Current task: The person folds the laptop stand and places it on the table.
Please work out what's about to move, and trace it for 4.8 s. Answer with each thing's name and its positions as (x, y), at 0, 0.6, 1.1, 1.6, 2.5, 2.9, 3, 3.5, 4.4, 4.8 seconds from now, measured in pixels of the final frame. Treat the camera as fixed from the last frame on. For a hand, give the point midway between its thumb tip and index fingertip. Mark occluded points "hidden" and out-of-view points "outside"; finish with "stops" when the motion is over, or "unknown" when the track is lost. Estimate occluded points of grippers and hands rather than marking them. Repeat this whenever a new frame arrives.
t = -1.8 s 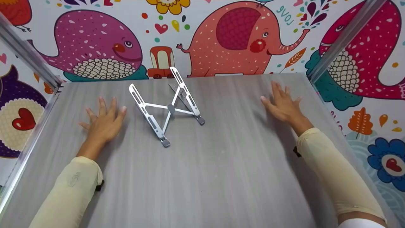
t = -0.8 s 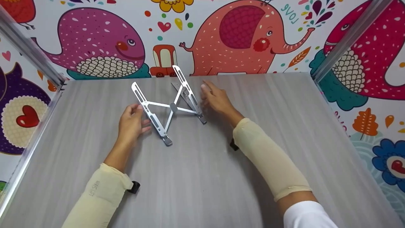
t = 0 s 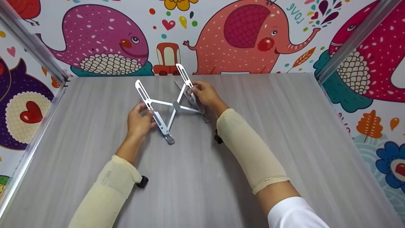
silver folding laptop stand: (176, 106) (178, 106) (189, 109) (204, 113) (217, 113) (217, 114) (217, 114) (217, 113) (217, 111) (217, 110)
left hand: (150, 111) (152, 111) (163, 107) (181, 108) (194, 108) (194, 108) (194, 107) (195, 107) (197, 107) (199, 106)
right hand: (190, 89) (194, 90) (207, 97) (226, 104) (239, 105) (239, 105) (239, 106) (237, 106) stops

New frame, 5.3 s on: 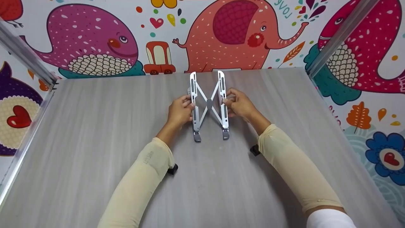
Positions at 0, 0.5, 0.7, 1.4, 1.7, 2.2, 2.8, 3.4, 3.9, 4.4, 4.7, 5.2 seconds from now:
left hand: (194, 103) (197, 102) (197, 102) (201, 100) (202, 100) (204, 100) (204, 99) (205, 100) (204, 103) (211, 127) (213, 129) (210, 127)
right hand: (223, 103) (218, 101) (217, 101) (213, 101) (213, 101) (212, 101) (212, 101) (212, 101) (213, 96) (212, 76) (205, 74) (202, 76)

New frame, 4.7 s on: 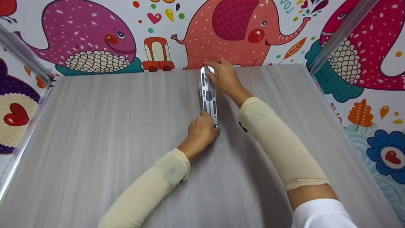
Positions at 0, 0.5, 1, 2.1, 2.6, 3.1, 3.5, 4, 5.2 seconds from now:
left hand: (213, 127) (209, 125) (207, 121) (205, 124) (201, 126) (199, 125) (198, 125) (196, 125) (192, 123)
right hand: (204, 71) (201, 73) (202, 73) (204, 75) (207, 76) (211, 76) (215, 77) (219, 79) (225, 84)

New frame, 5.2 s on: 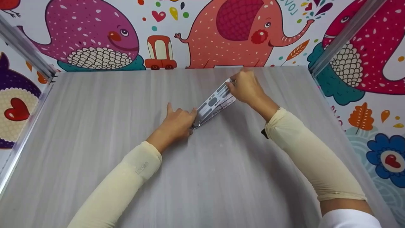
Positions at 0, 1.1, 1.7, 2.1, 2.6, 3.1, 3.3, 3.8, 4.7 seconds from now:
left hand: (194, 122) (187, 133) (187, 132) (184, 129) (181, 119) (178, 112) (177, 110) (178, 104) (190, 106)
right hand: (227, 84) (227, 101) (227, 102) (229, 105) (233, 111) (234, 119) (233, 120) (233, 125) (231, 120)

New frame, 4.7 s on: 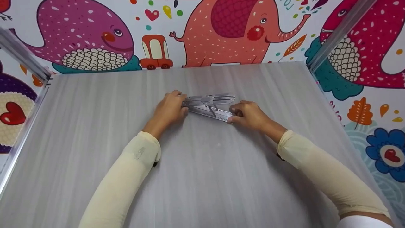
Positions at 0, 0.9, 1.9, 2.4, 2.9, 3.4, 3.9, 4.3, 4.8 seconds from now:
left hand: (187, 105) (205, 103) (204, 103) (204, 103) (206, 102) (208, 103) (208, 103) (208, 102) (200, 103)
right hand: (228, 119) (229, 121) (224, 131) (220, 135) (216, 136) (212, 138) (210, 138) (212, 137) (216, 121)

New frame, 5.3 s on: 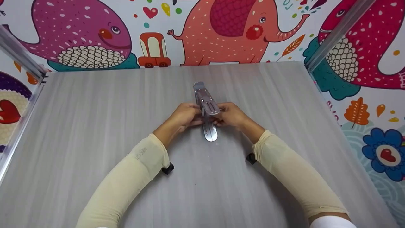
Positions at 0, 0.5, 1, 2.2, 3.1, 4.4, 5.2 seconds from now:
left hand: (202, 113) (202, 114) (204, 113) (199, 95) (199, 104) (209, 129) (208, 122)
right hand: (211, 117) (211, 117) (209, 115) (207, 95) (206, 107) (210, 130) (208, 124)

